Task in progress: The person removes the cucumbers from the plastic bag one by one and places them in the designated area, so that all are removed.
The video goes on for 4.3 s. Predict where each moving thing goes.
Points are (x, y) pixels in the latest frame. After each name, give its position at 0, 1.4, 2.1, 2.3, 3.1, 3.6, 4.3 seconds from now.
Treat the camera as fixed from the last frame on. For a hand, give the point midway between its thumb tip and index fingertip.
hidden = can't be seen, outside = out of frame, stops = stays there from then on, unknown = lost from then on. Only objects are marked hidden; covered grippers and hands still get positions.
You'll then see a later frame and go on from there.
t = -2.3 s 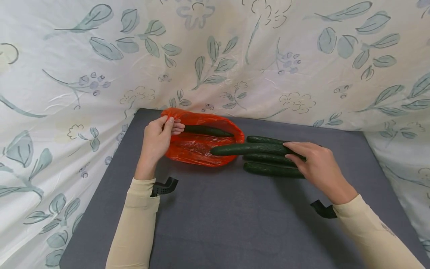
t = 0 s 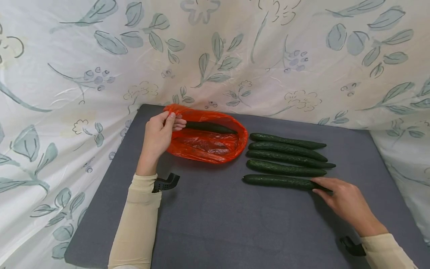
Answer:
right hand: (315, 187) (309, 176) (277, 147) (267, 142) (237, 128) (223, 127) (220, 129)

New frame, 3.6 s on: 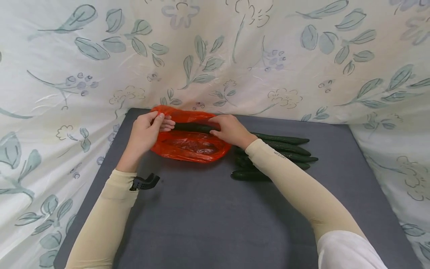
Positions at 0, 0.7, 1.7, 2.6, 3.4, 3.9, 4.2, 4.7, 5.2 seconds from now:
dark green cucumber: (192, 127) (192, 127) (192, 125) (203, 128) (238, 136) (257, 149) (261, 162) (270, 178) (271, 186)
right hand: (209, 127) (207, 129) (207, 126) (224, 129) (266, 140) (289, 155) (295, 168) (303, 186) (300, 192)

